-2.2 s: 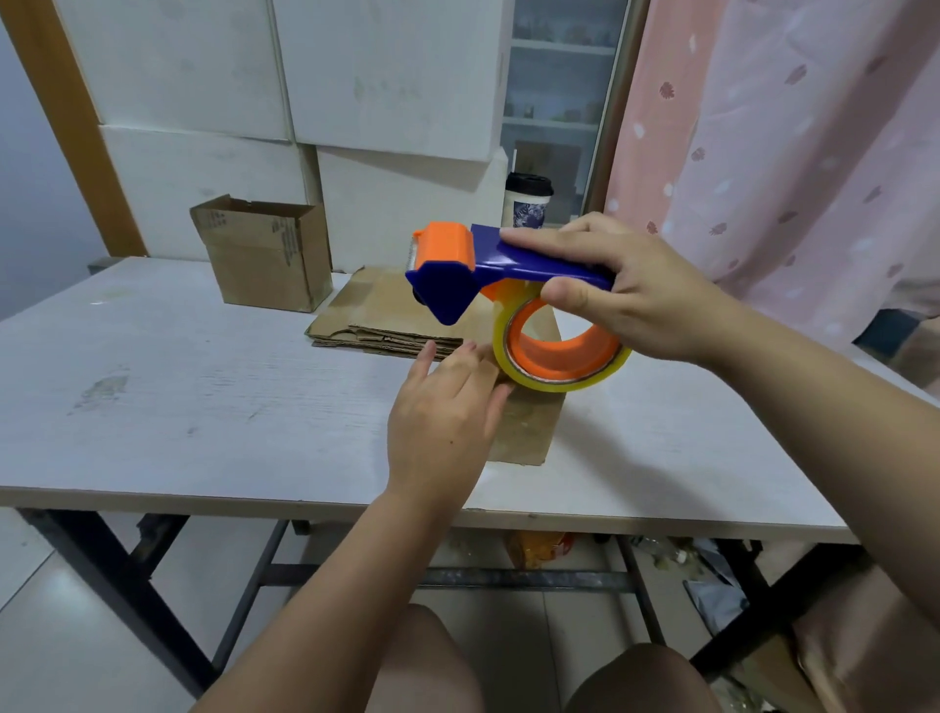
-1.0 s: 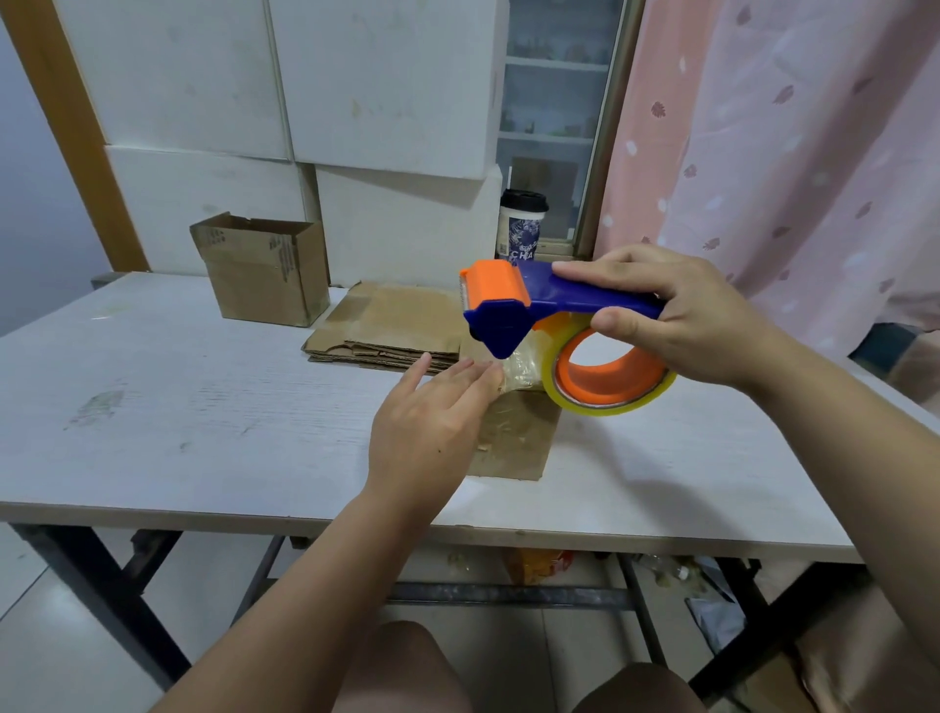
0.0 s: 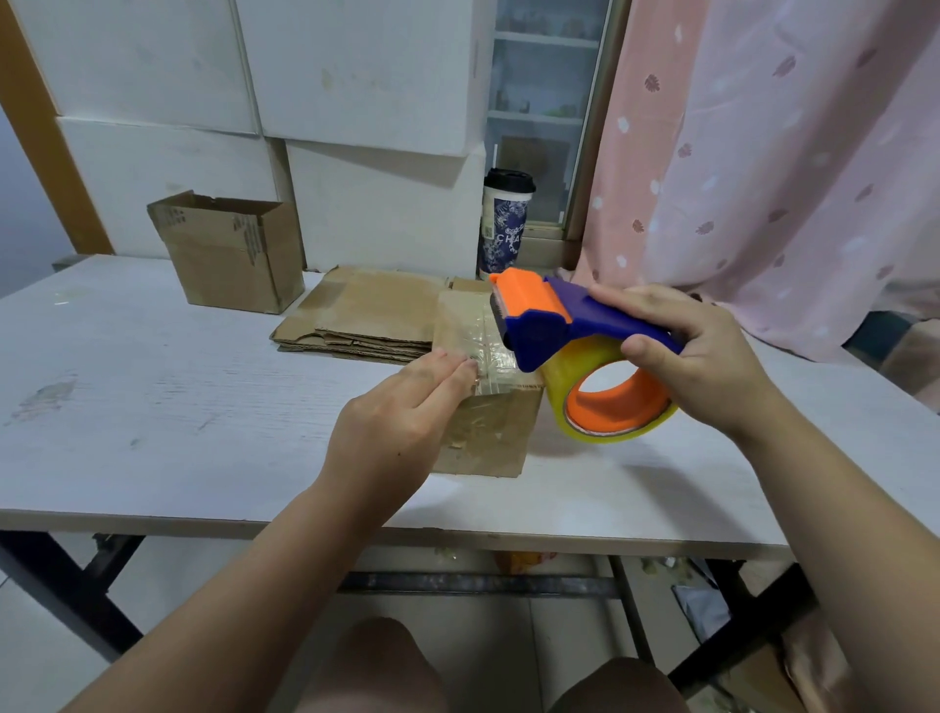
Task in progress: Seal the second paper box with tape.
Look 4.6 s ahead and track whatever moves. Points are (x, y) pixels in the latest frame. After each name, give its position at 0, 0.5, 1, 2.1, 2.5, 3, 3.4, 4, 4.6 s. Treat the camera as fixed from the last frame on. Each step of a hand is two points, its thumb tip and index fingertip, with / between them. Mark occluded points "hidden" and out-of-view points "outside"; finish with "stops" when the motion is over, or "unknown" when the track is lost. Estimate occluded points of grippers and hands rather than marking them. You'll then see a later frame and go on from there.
blue and orange tape dispenser with yellowish tape roll: (590, 354) (607, 371) (634, 383) (646, 394) (677, 409) (691, 438) (680, 448) (663, 462) (666, 434)
small closed cardboard box with taped top: (488, 391) (482, 388) (475, 361) (483, 380) (483, 380) (480, 379) (480, 383) (479, 381) (477, 375)
left hand: (445, 398)/(459, 365) (435, 412)/(455, 367) (520, 409)/(500, 385) (499, 377)/(502, 355) (498, 379)/(503, 356) (496, 383)/(499, 361) (499, 378)/(505, 357) (494, 403)/(515, 346) (546, 417)/(518, 383)
right hand: (612, 331)/(591, 286) (636, 360)/(606, 326) (609, 365)/(593, 315) (599, 406)/(600, 303) (645, 406)/(643, 317) (677, 408)/(648, 339) (652, 427)/(625, 352) (602, 402)/(546, 350) (570, 380)/(538, 350)

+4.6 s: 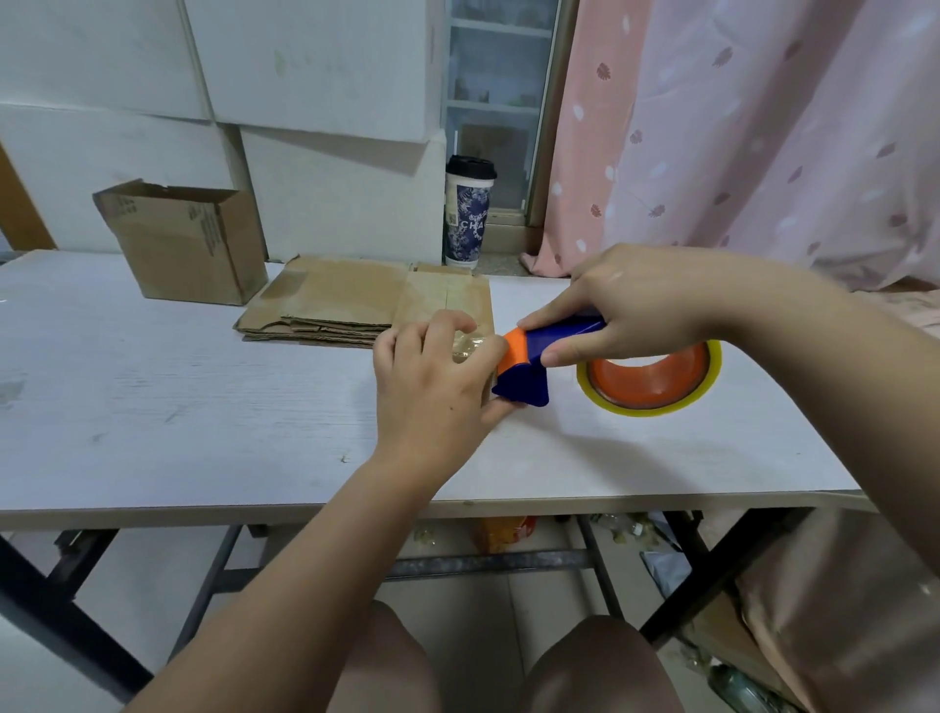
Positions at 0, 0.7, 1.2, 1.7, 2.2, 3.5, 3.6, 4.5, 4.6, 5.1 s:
blue and orange tape dispenser with yellowish tape roll: (605, 362) (606, 414) (618, 454) (606, 412) (616, 404) stops
left hand: (513, 389)/(485, 358) (523, 438)/(495, 385) (510, 391)/(518, 332) (476, 374)/(487, 292) (476, 357)/(482, 306) (392, 364)/(406, 338) (392, 364)/(408, 340) (445, 352)/(441, 337) (446, 355)/(444, 327) (438, 363)/(455, 312)
right hand: (534, 350)/(503, 325) (547, 368)/(587, 408) (585, 399)/(564, 444) (580, 352)/(589, 405) (585, 298)/(594, 334) (485, 367)/(470, 328) (488, 368)/(473, 330) (452, 361)/(464, 338) (457, 362)/(467, 338) (467, 367)/(472, 339)

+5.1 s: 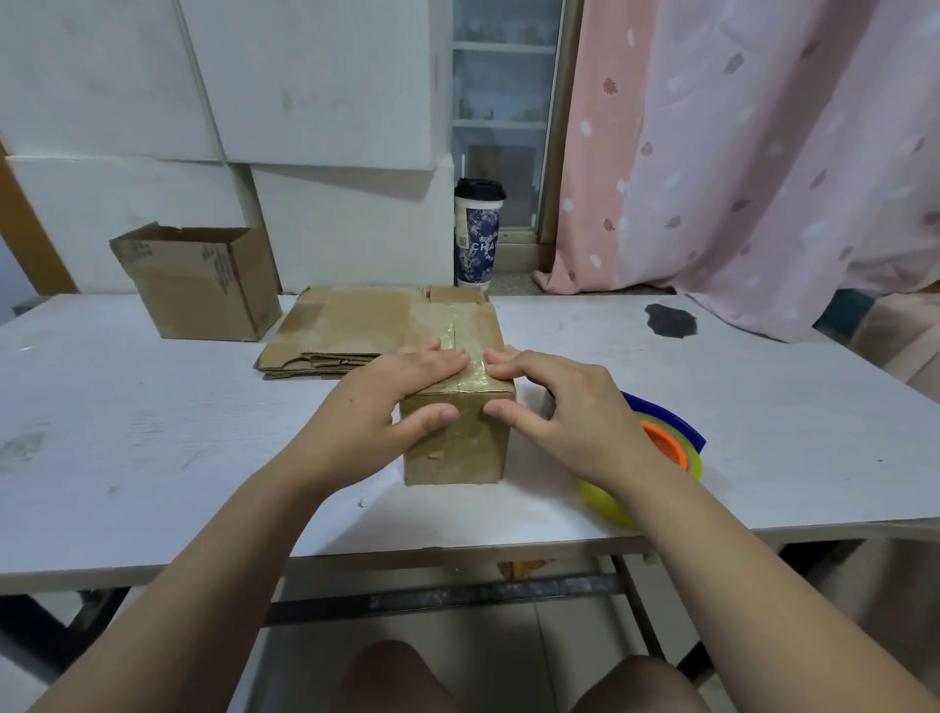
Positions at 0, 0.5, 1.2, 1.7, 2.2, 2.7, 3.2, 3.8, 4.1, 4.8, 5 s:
blue and orange tape dispenser with yellowish tape roll: (661, 445) (661, 445) (661, 445) (661, 445) (633, 467) (630, 418) (577, 300) (471, 297) (458, 306) (439, 313) (416, 318)
small closed cardboard box with taped top: (457, 394) (456, 393) (402, 422) (402, 440) (417, 442) (459, 412) (459, 386) (460, 402) stops
left hand: (455, 402)/(471, 346) (434, 389)/(463, 346) (381, 399)/(388, 347) (379, 389)/(378, 376) (385, 485)/(402, 423) (491, 424)/(479, 388) (464, 384)/(450, 331) (460, 256)/(426, 252) (405, 304)/(392, 289) (383, 351)/(380, 332) (393, 369)/(392, 350)
right hand: (486, 403)/(490, 373) (495, 390)/(487, 369) (502, 389)/(466, 361) (587, 358)/(581, 350) (617, 434)/(630, 439) (619, 374)/(584, 385) (602, 225)/(569, 266) (493, 235)/(478, 204) (485, 251)/(471, 206) (487, 269)/(475, 210) (493, 265)/(479, 206)

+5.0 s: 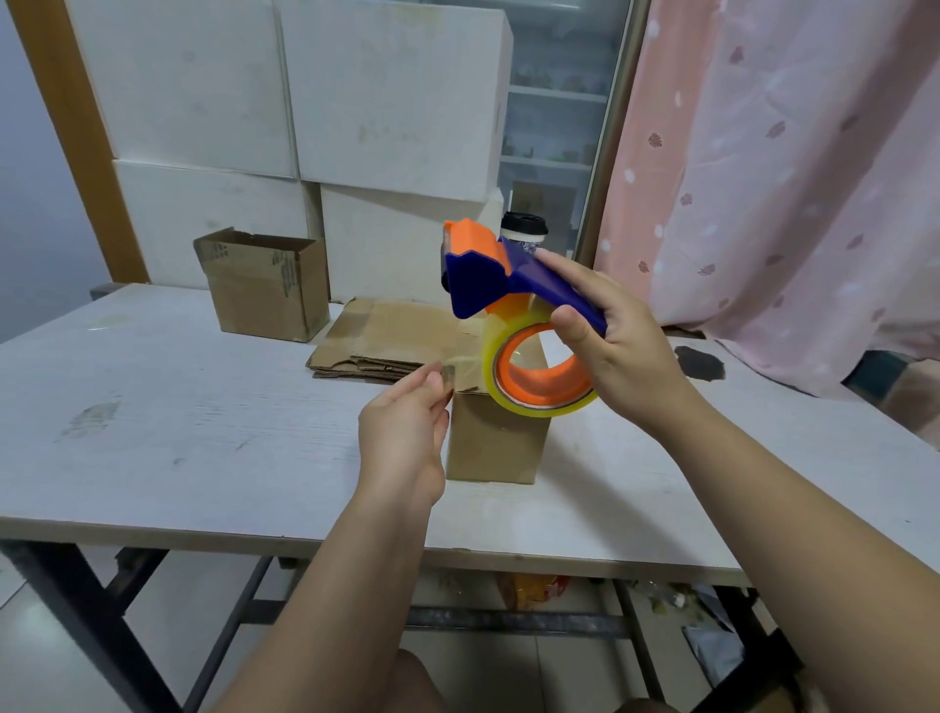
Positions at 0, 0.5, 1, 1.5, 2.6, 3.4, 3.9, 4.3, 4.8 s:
blue and orange tape dispenser with yellowish tape roll: (529, 323) (528, 317) (538, 312) (529, 315) (528, 315) (598, 336) (615, 347) (625, 362) (624, 382)
small closed cardboard box with taped top: (496, 415) (496, 415) (496, 415) (496, 415) (503, 419) (509, 400) stops
left hand: (442, 379)/(444, 361) (432, 376)/(432, 363) (446, 389)/(429, 381) (452, 398)/(438, 372) (463, 389)/(466, 365) (463, 417)/(474, 375) (454, 421)/(472, 377) (458, 415)/(471, 375) (447, 420)/(468, 377)
right hand: (555, 292)/(543, 240) (573, 285)/(553, 244) (583, 300)/(568, 261) (574, 308)/(567, 260) (559, 299)/(552, 246) (610, 327)/(583, 270) (643, 354)/(613, 290) (653, 371)/(620, 316) (650, 397)/(616, 346)

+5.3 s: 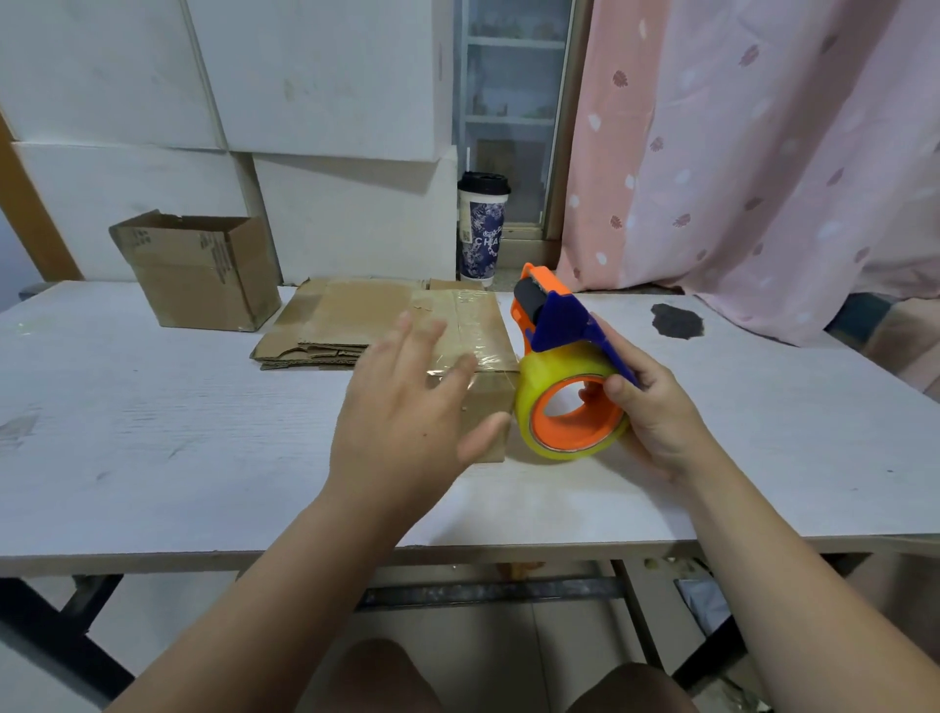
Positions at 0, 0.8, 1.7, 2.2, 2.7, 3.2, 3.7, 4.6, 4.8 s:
blue and orange tape dispenser with yellowish tape roll: (570, 368) (567, 375) (625, 400) (614, 436) (617, 401) (606, 473) (615, 501) (588, 442) (576, 476)
small closed cardboard box with taped top: (464, 375) (457, 377) (459, 381) (449, 384) (446, 378) (442, 380) stops
left hand: (492, 416)/(456, 370) (476, 389)/(476, 357) (471, 391)/(479, 362) (459, 382)/(464, 359) (500, 413)/(491, 373) (512, 489)/(489, 432) (508, 428)/(494, 421) (432, 380)/(492, 346) (433, 377)/(490, 348)
right hand: (594, 379)/(576, 318) (563, 364)/(549, 283) (625, 403)/(611, 308) (606, 449)/(562, 353) (560, 410)/(509, 333) (572, 456)/(551, 445) (636, 461)/(576, 494) (567, 393)/(593, 428) (560, 347)/(564, 346)

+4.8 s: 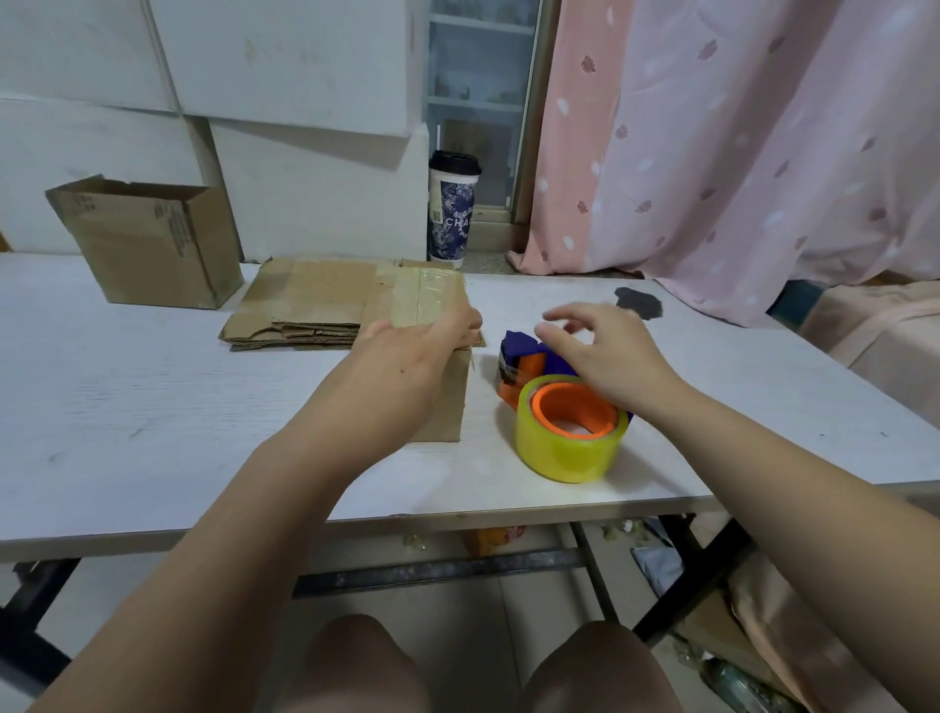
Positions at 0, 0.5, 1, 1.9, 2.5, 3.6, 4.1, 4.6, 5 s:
left hand: (415, 350)/(471, 321) (457, 364)/(470, 333) (426, 349)/(418, 351) (358, 358)/(386, 327) (361, 358)/(384, 307) (424, 336)/(446, 326) (416, 353)/(440, 318) (367, 351)/(395, 306) (381, 369)/(398, 308)
right hand: (536, 322)/(538, 322) (481, 350)/(452, 319) (469, 358)/(457, 328) (473, 359)/(458, 335) (464, 362)/(455, 333) (430, 330)/(452, 346) (437, 367)/(451, 342) (440, 358)/(427, 319) (434, 363)/(425, 321)

